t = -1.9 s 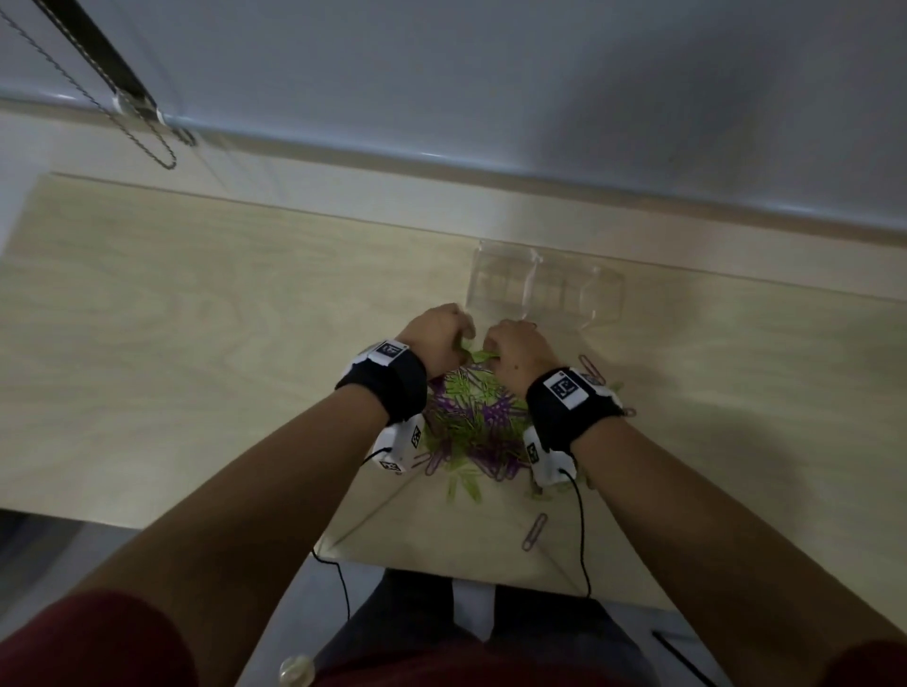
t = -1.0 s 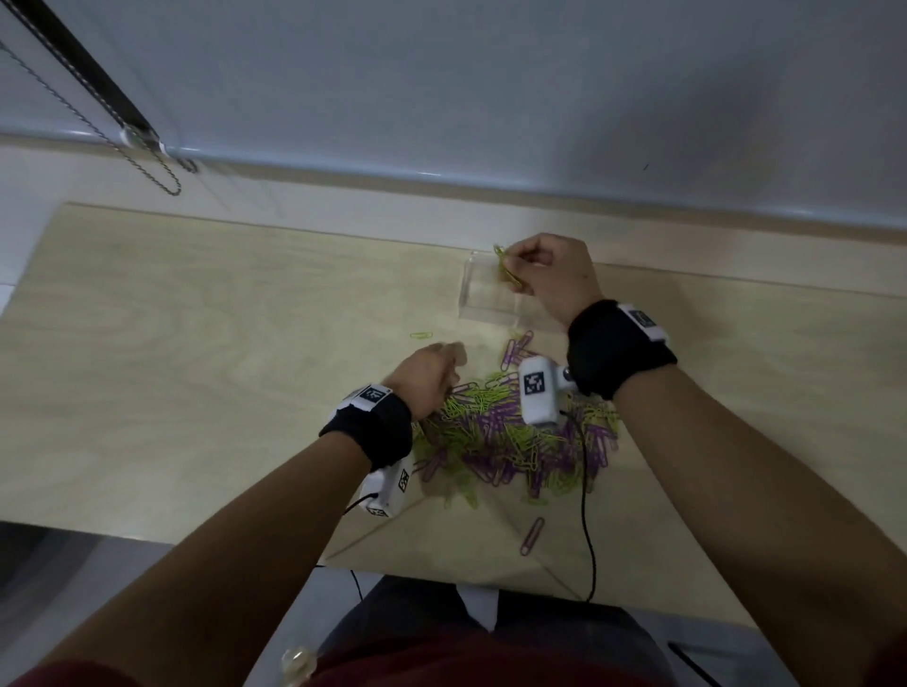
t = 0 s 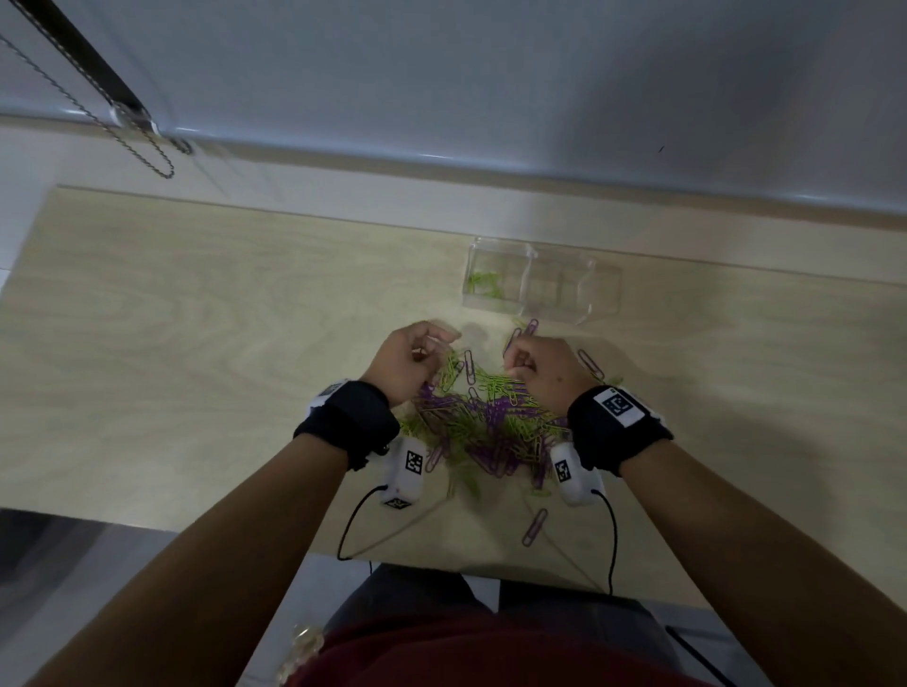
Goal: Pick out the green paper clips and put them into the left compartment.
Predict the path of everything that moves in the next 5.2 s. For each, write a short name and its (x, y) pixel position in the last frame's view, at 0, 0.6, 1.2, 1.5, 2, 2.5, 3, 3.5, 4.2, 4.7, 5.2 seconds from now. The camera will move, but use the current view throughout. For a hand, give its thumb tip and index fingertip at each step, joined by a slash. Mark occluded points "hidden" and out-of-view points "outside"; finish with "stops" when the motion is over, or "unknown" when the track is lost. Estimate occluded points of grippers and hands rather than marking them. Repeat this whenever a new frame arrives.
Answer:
bunch of purple paper clips: hidden hidden hidden hidden hidden (412, 379) (412, 379) (414, 386) (364, 339) (338, 346) (338, 346)
left hand: (440, 356)/(452, 343) (465, 362)/(458, 369) (460, 372)/(451, 379) (441, 339)/(439, 353) (465, 295)/(467, 302) (490, 259)/(486, 277) (427, 325)/(436, 321) (410, 394)/(416, 378) (364, 348)/(365, 330) (409, 404)/(408, 401) (410, 401)/(406, 383)
right hand: (517, 370)/(513, 374) (509, 361)/(513, 365) (499, 375)/(502, 380) (510, 338)/(516, 337) (498, 266)/(495, 273) (547, 348)/(547, 356) (504, 382)/(492, 383) (500, 375)/(490, 371) (456, 373)/(448, 367) (474, 348)/(472, 352) (435, 397)/(436, 384)

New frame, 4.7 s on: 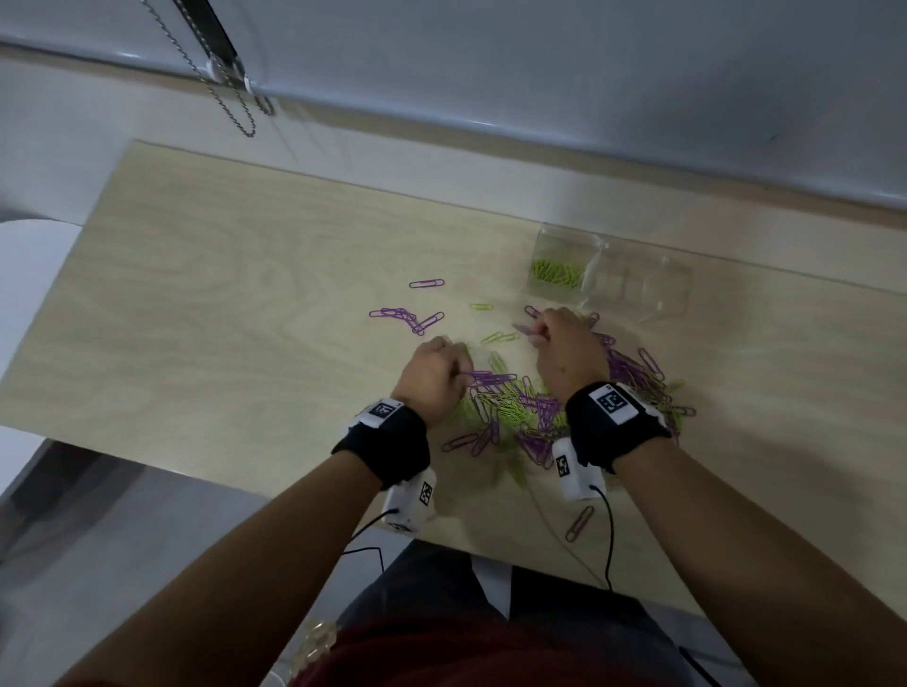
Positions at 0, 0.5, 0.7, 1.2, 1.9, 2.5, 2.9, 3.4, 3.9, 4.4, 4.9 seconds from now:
left hand: (467, 385)/(467, 382) (469, 382)/(465, 364) (479, 401)/(479, 394) (466, 372)/(467, 362) (474, 398)/(479, 390) (475, 419)/(486, 410) (483, 385)/(478, 378) (473, 452)/(467, 447) (468, 430)/(466, 426) (416, 356)/(417, 353) (415, 360)/(415, 344)
right hand: (539, 335)/(537, 339) (494, 381)/(495, 368) (506, 383)/(508, 382) (527, 364)/(525, 373) (549, 356)/(551, 359) (494, 431)/(503, 432) (524, 382)/(530, 389) (542, 340)/(543, 337) (509, 410)/(520, 408) (498, 336)/(486, 311) (503, 384)/(476, 366)

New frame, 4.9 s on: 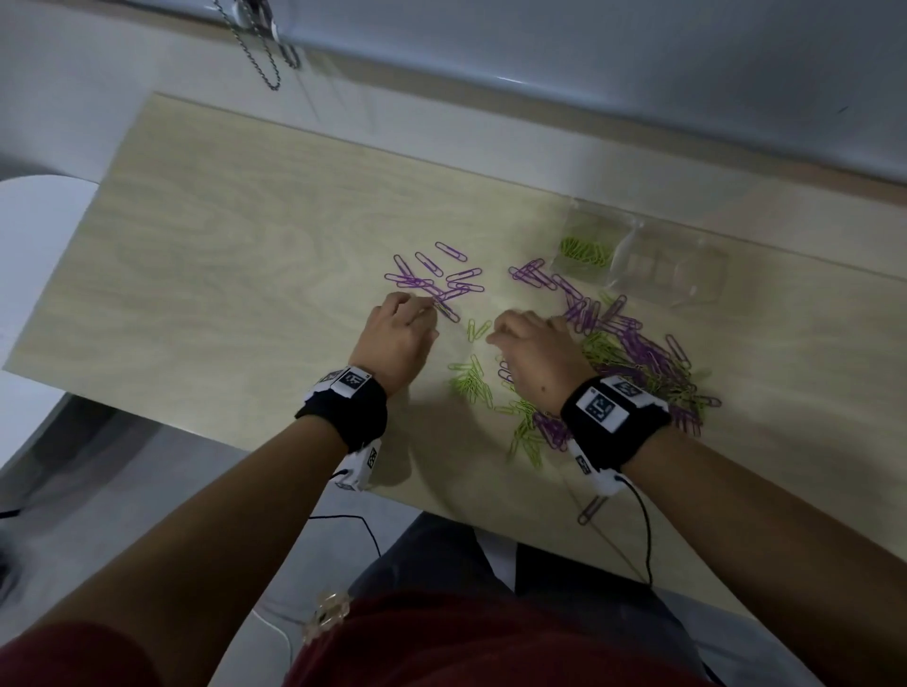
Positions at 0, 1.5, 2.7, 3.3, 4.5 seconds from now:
left hand: (430, 333)/(431, 317) (501, 383)/(501, 370) (514, 380)/(507, 383) (507, 379)/(502, 378) (505, 370)/(502, 360)
right hand: (519, 362)/(492, 342) (533, 375)/(537, 374) (544, 356)/(554, 354) (557, 365)/(562, 348) (571, 398)/(571, 394)

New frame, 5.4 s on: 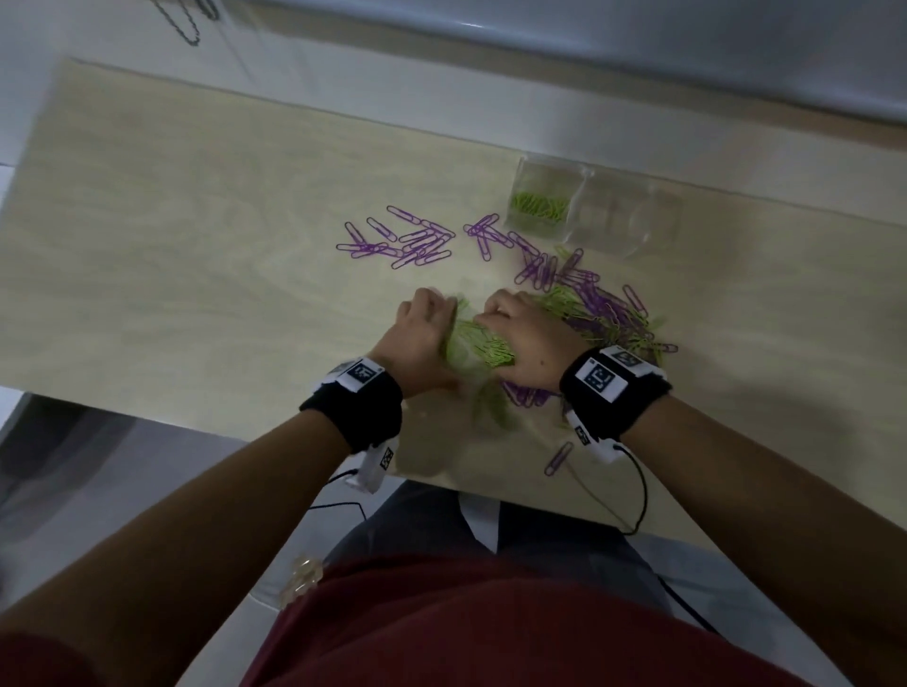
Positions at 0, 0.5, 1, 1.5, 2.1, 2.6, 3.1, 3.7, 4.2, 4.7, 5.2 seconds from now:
bunch of green paper clips: (462, 344) (484, 330) (488, 270) hidden hidden hidden hidden hidden hidden hidden hidden
bunch of green paper clips: (489, 344) (504, 325) (570, 215) hidden hidden hidden hidden hidden hidden hidden hidden
few purple paper clips: hidden hidden hidden hidden hidden (462, 283) (423, 271) stops
left hand: (469, 386)/(454, 301) (482, 340)/(482, 326) (494, 277)/(481, 279) (554, 182)/(552, 178) (540, 367)/(527, 345) (470, 294)/(463, 279) (497, 380)/(502, 368) (462, 274)/(466, 265) (530, 370)/(518, 350) (520, 362)/(514, 350) (497, 274)/(497, 283)
right hand: (492, 373)/(483, 323) (500, 340)/(510, 329) (553, 221)/(563, 203) (599, 228)/(579, 221) (564, 362)/(558, 347) (554, 359)/(553, 348) (528, 373)/(538, 367) (559, 319)/(557, 325) (545, 259)/(536, 259) (562, 339)/(564, 328) (563, 271)/(567, 272)

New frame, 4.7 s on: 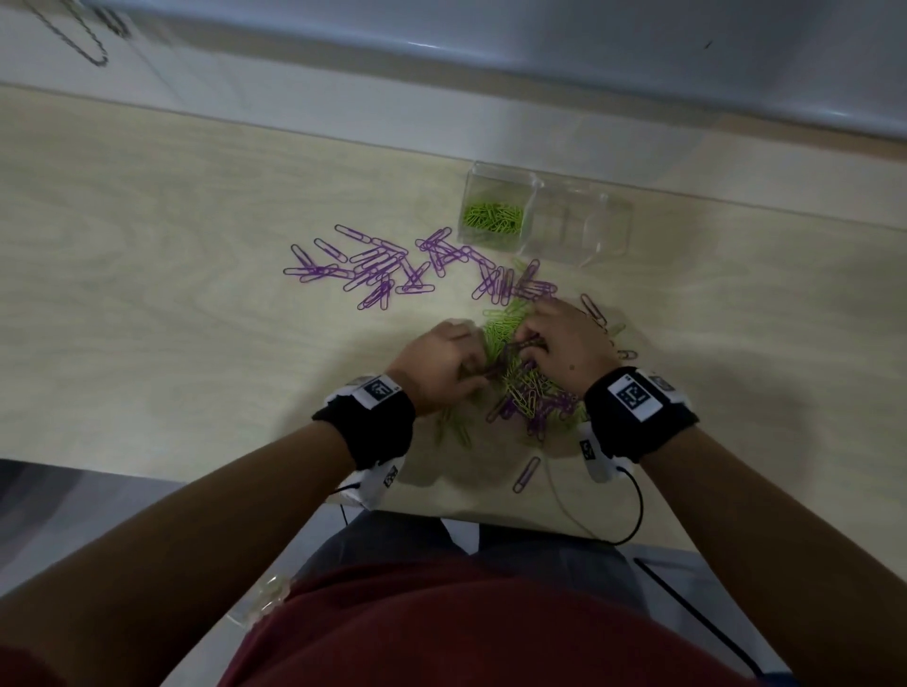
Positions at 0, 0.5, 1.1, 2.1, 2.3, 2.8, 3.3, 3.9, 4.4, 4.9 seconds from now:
bunch of green paper clips: hidden hidden hidden hidden hidden hidden hidden (473, 350) (458, 269) hidden
bunch of green paper clips: hidden hidden hidden hidden hidden hidden (493, 351) (496, 346) (528, 248) hidden
left hand: (482, 382)/(475, 369) (451, 296)/(451, 306) (487, 366)/(499, 357) (480, 362)/(466, 351) (480, 371)/(467, 362) (478, 381)/(476, 379) (444, 377)/(432, 293) (473, 361)/(472, 345) (471, 278)/(471, 265) (492, 220)/(503, 195)
right hand: (524, 354)/(524, 343) (518, 288)/(522, 289) (525, 380)/(528, 365) (486, 256)/(482, 258) (507, 295)/(493, 297) (499, 334)/(492, 321) (487, 370)/(486, 323) (496, 350)/(489, 345) (513, 267)/(520, 250) (540, 249)/(526, 238)

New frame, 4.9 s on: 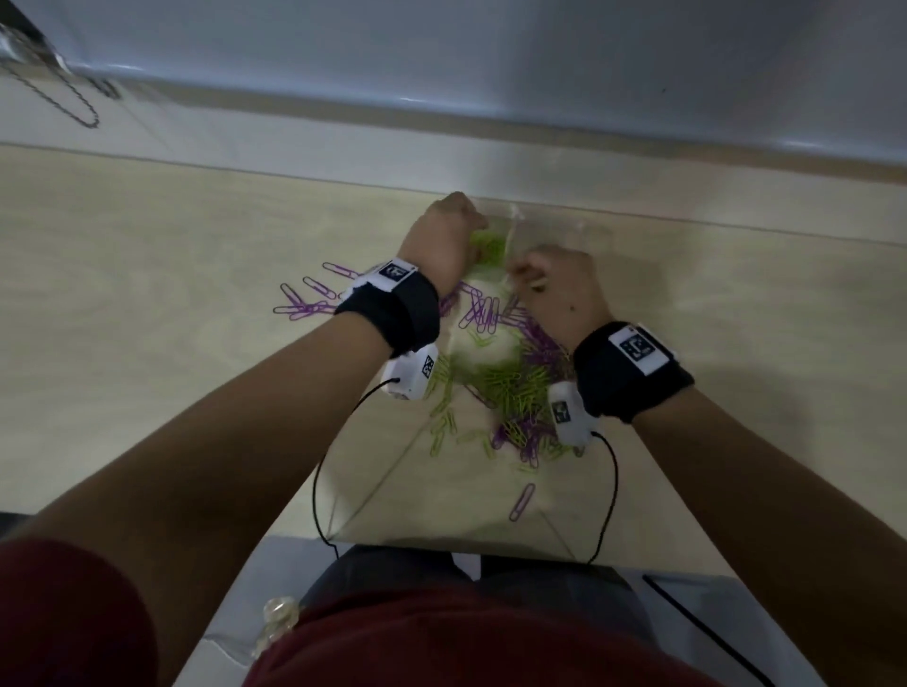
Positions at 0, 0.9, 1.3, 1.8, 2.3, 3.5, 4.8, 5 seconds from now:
small bunch of green paper clips: hidden (490, 363) (515, 260) hidden hidden hidden hidden hidden
small bunch of green paper clips: hidden hidden hidden hidden hidden hidden (441, 362) (447, 328)
left hand: (474, 253)/(483, 229) (446, 382)/(446, 370) (444, 373)/(444, 373) (481, 220)/(481, 216) (460, 315)/(472, 299) (458, 317)/(472, 302) (438, 370)/(429, 373) (442, 342)/(424, 343)
right hand: (522, 280)/(508, 269) (491, 374)/(493, 363) (509, 280)/(514, 262) (532, 282)/(516, 279) (545, 323)/(526, 311) (525, 317)/(508, 298) (489, 342)/(489, 335) (500, 262)/(504, 249)

